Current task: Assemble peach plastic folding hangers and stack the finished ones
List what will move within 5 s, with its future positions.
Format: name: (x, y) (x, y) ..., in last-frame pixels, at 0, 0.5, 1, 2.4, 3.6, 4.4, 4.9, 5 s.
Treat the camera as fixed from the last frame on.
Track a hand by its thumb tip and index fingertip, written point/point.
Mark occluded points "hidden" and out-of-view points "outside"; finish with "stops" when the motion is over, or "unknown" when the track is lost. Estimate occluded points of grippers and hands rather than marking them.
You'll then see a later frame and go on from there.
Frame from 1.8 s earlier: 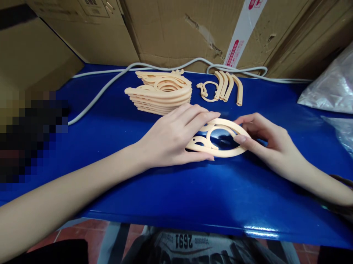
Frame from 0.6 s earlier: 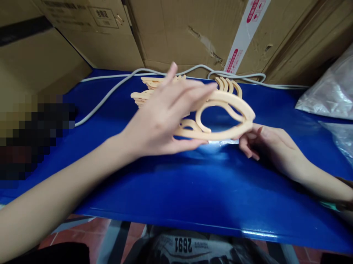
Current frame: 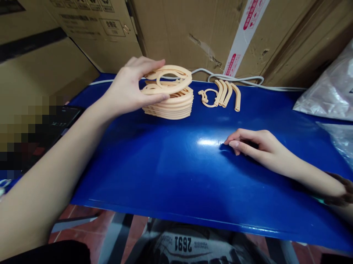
folded peach plastic hanger: (165, 81) (166, 85) (168, 88) stops
left hand: (168, 101)/(165, 62) (165, 104)/(166, 70) (166, 106)/(171, 76) (158, 105)/(161, 77) (160, 107)/(164, 76) stops
right hand: (231, 145)/(225, 147) (230, 148)/(224, 148) (229, 148)/(224, 150) (229, 150)/(224, 151) stops

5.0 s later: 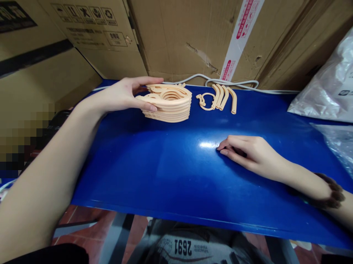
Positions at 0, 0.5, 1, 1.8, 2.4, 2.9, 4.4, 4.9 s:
curved peach hanger arm: (226, 96) (226, 96) (226, 96) (226, 96) (226, 96) hidden (249, 117) (227, 145)
curved peach hanger arm: (234, 99) (234, 99) (234, 99) (234, 99) (234, 99) (234, 99) (254, 118) (233, 143)
bunch of peach hanger hooks: hidden hidden hidden (174, 80) (174, 81) (201, 97) (202, 101) (202, 101)
left hand: (160, 111)/(163, 80) (163, 97)/(163, 57) (174, 96)/(184, 88) (212, 162)/(217, 141) (211, 161)/(217, 140) (211, 161)/(217, 140) (209, 162)/(217, 139) (213, 171)/(226, 145)
right hand: (224, 153)/(219, 151) (225, 153)/(219, 152) (226, 150)/(221, 150) (187, 94)/(178, 89) (176, 99)/(166, 90) (202, 104)/(195, 104) (239, 140)/(254, 134) (223, 195)/(216, 181)

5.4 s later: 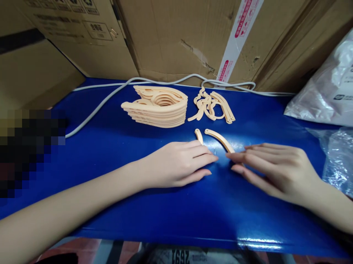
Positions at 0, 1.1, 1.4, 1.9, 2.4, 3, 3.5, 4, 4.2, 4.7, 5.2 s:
curved peach hanger arm: (200, 139) (196, 151) (191, 154) (190, 155) (179, 151) (182, 155) (181, 152) (176, 146) (175, 146) (181, 149) (179, 149)
curved peach hanger arm: (225, 143) (209, 131) stops
peach plastic hanger hook: (210, 108) (216, 105) (215, 114) (217, 122) (210, 127) (216, 131) (222, 135) (220, 121) (218, 123) (215, 123) (212, 127)
left hand: (210, 172)/(216, 159) (202, 156)/(194, 151) (197, 156)/(193, 154) (192, 157)/(198, 154) (200, 154)/(198, 144) (202, 157)/(198, 151) (198, 151)/(199, 147) (201, 145)/(194, 137) (194, 142)/(188, 145) (199, 151)/(194, 151) (200, 151)/(199, 145)
right hand: (238, 168)/(230, 160) (222, 99)/(222, 100) (222, 113)/(221, 113) (222, 120)/(215, 128) (218, 125)/(202, 123) (228, 123)/(200, 136) (207, 143)/(204, 141) (213, 129)/(211, 129) (213, 131)/(210, 127) (214, 130)/(213, 114) (211, 134)/(212, 119)

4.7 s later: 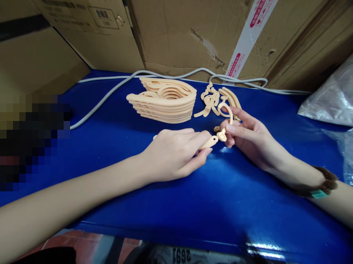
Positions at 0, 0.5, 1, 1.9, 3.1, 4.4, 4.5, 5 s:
curved peach hanger arm: (189, 147) (186, 146) (186, 144) (182, 145) (181, 145) stops
peach plastic hanger hook: (228, 119) (227, 122) (229, 122) (226, 125) (227, 124) (228, 126) stops
left hand: (208, 149)/(202, 149) (209, 149)/(207, 144) (209, 150)/(210, 141) (209, 154)/(208, 145) stops
right hand: (226, 128)/(223, 111) (222, 132)/(222, 116) (225, 130)/(224, 115) (222, 135)/(221, 116) (219, 135)/(221, 117) (219, 137)/(218, 116) stops

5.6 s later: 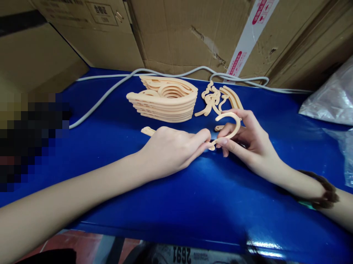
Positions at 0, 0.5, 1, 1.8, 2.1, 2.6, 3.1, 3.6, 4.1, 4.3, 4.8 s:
curved peach hanger arm: (178, 142) (180, 144) (190, 154) (189, 158) (189, 158) (190, 157) (189, 157) (186, 155) (186, 161) stops
curved peach hanger arm: (220, 128) (220, 128) (220, 128) (231, 147) (234, 145) (237, 143) (235, 144) (235, 144) (235, 145) (236, 145) (233, 145)
peach plastic hanger hook: (234, 128) (238, 126) (220, 122) (209, 123) (211, 122) (214, 121) (215, 121) (218, 122) (212, 124) stops
left hand: (209, 144)/(202, 142) (211, 145)/(207, 145) (211, 139)/(213, 144) (212, 143)/(212, 145) (211, 143)/(215, 145) (214, 142)/(219, 146) (214, 144)/(221, 145) (213, 147)/(222, 142) (211, 146)/(219, 145) (212, 147)/(220, 145) (212, 147)/(217, 148)
right hand: (219, 141)/(224, 117) (236, 129)/(224, 119) (244, 123)/(246, 112) (233, 134)/(230, 135) (221, 139)/(223, 138) (218, 143)/(229, 147) (217, 144)/(226, 144) (217, 142)/(226, 143) (220, 143)/(223, 142) stops

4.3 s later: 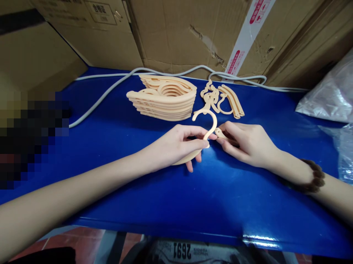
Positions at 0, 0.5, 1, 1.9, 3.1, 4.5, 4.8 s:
curved peach hanger arm: (186, 158) (187, 158) (186, 158) (186, 149) (183, 149) (180, 151) (181, 151)
peach plastic hanger hook: (211, 122) (211, 124) (215, 127) (214, 116) (216, 120) (218, 124) (220, 126)
left hand: (211, 144)/(219, 142) (211, 144)/(215, 145) (214, 149)/(216, 151) (213, 139)/(217, 139) (216, 144)/(219, 140) (217, 149)/(222, 142) (218, 150)/(222, 140)
right hand: (219, 141)/(222, 140) (218, 141)/(222, 142) (218, 142)/(227, 143) (221, 142)/(220, 141) (216, 149)/(218, 145) stops

